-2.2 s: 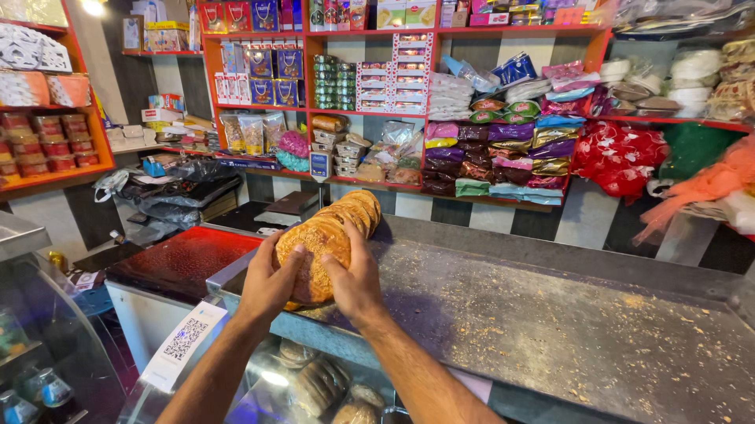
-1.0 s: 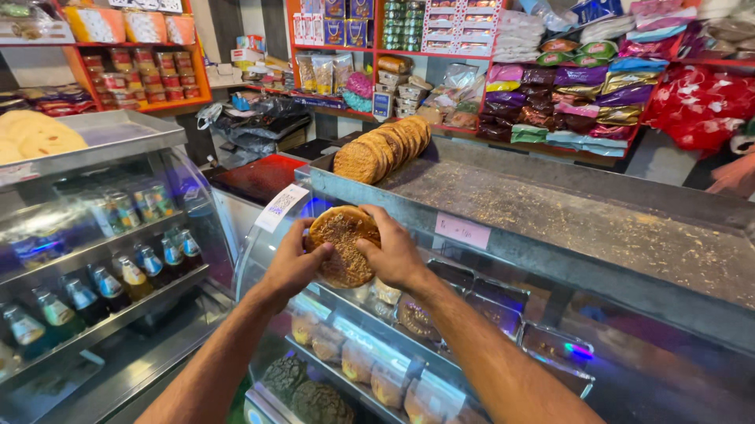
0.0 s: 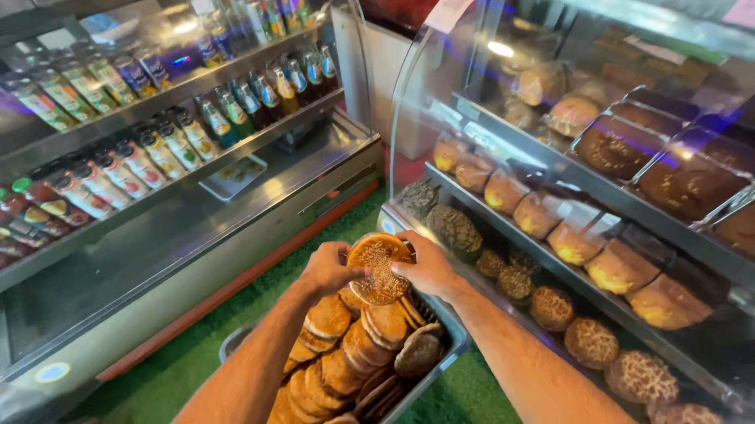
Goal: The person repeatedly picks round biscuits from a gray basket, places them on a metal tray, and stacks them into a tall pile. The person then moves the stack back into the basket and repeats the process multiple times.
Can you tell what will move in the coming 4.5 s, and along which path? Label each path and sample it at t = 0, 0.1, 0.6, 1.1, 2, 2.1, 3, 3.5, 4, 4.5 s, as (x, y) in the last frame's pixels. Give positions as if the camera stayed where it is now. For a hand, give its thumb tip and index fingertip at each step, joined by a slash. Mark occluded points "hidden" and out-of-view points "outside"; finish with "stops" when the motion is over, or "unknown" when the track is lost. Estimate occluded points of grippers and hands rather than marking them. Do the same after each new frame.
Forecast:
small stack of round sesame biscuits: (380, 269) (365, 294) (330, 385) outside outside outside outside outside outside outside
left hand: (366, 273)/(360, 263) (353, 295)/(344, 283) (326, 391)/(317, 371) outside/(314, 413) outside outside outside outside outside outside/(300, 413)
right hand: (390, 265)/(395, 237) (374, 292)/(382, 264) (341, 381)/(346, 355) (334, 423)/(339, 400) outside/(336, 414) outside/(335, 411) (340, 422)/(337, 405) outside/(333, 407) outside/(333, 412) outside/(306, 417)

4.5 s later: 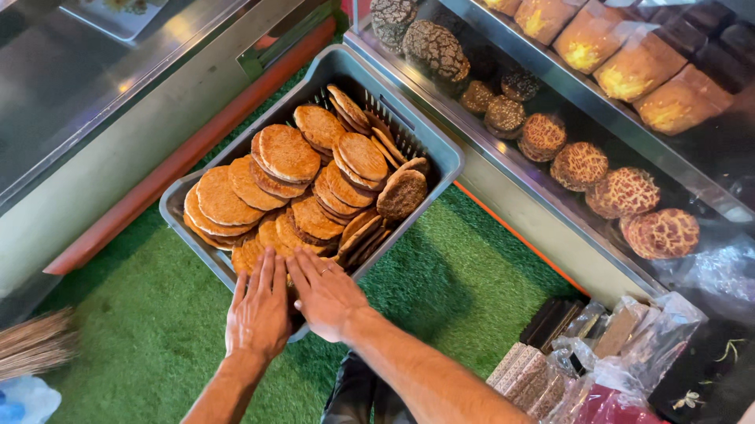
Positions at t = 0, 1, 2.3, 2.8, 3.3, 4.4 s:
left hand: (282, 301)/(280, 257) (308, 252)/(298, 200) outside outside outside outside
right hand: (294, 300)/(287, 258) (344, 236)/(344, 190) outside unknown

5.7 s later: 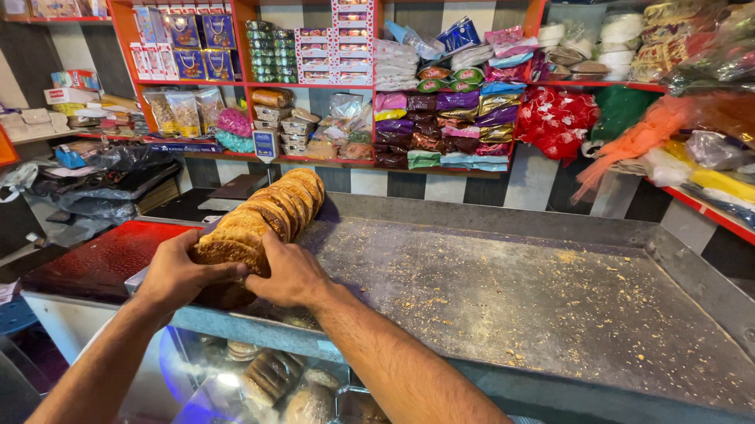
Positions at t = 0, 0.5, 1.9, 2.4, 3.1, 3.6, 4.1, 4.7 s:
small stack of round sesame biscuits: (230, 253) (240, 259) outside outside outside outside hidden outside
left hand: (259, 276)/(236, 249) (251, 293)/(240, 248) outside/(64, 357) outside outside unknown
right hand: (244, 278)/(262, 253) (260, 291)/(259, 248) outside/(122, 351) outside outside outside outside unknown

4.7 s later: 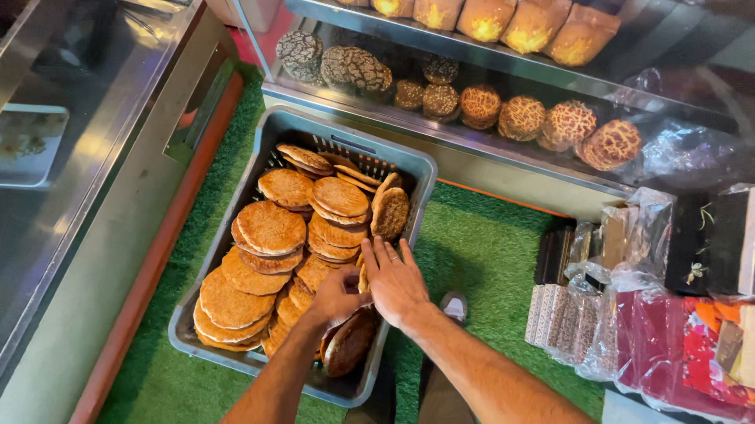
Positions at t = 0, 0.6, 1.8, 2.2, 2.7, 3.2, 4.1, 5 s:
small stack of round sesame biscuits: (366, 280) (366, 276) (372, 259) (384, 264) stops
left hand: (374, 298)/(365, 279) (373, 296)/(366, 281) (375, 276)/(377, 265) (380, 234)/(384, 198) (409, 102)/(409, 44) outside outside outside
right hand: (377, 286)/(364, 241) (372, 274)/(365, 243) (380, 260)/(380, 220) (392, 224)/(386, 186) (462, 87)/(472, 19) outside outside outside

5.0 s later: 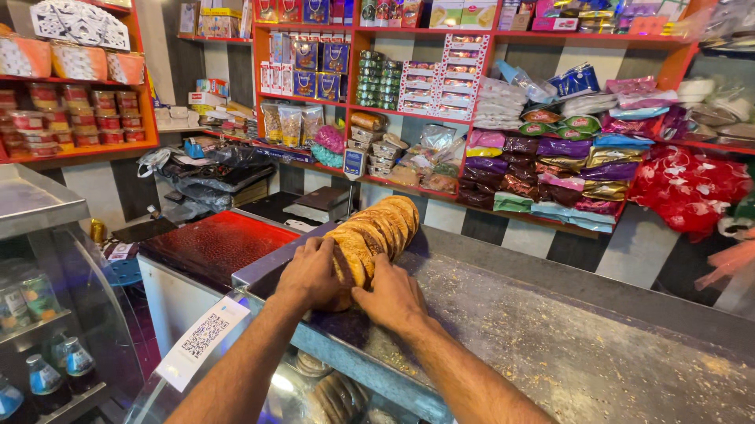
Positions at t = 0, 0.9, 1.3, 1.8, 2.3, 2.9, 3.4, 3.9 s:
small stack of round sesame biscuits: (343, 266) (360, 280) (383, 292) (394, 275) (416, 318) outside outside outside
left hand: (339, 284)/(333, 247) (341, 287)/(349, 256) (364, 297)/(377, 266) (386, 267)/(383, 235) (398, 302)/(389, 264) outside outside outside
right hand: (356, 291)/(371, 264) (374, 298)/(381, 266) (397, 315)/(404, 285) (406, 293)/(417, 259) (438, 346)/(446, 283) outside outside outside

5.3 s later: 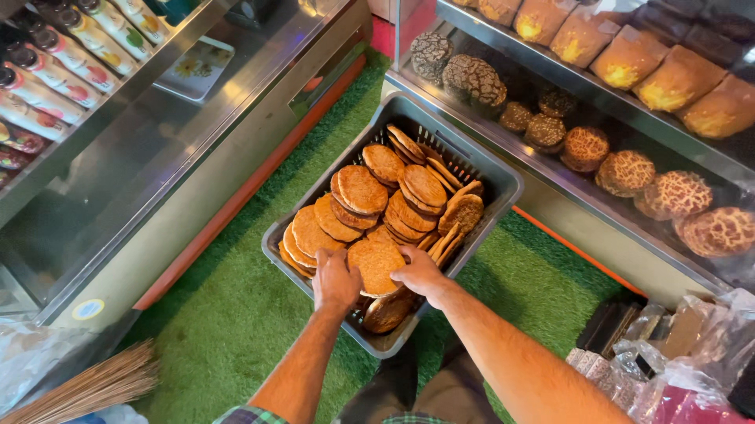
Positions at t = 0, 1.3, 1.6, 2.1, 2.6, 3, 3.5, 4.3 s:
small stack of round sesame biscuits: (375, 266) (378, 257) (382, 254) (387, 249) (387, 249) (387, 249) hidden hidden
left hand: (357, 270)/(349, 256) (354, 275)/(339, 262) (355, 277)/(341, 265) (365, 257)/(360, 233) (422, 159)/(408, 103) (521, 48)/outside outside outside
right hand: (390, 278)/(397, 252) (401, 265)/(415, 244) (402, 263)/(418, 237) (419, 244)/(432, 211) (485, 144)/(495, 89) (638, 1)/outside outside outside

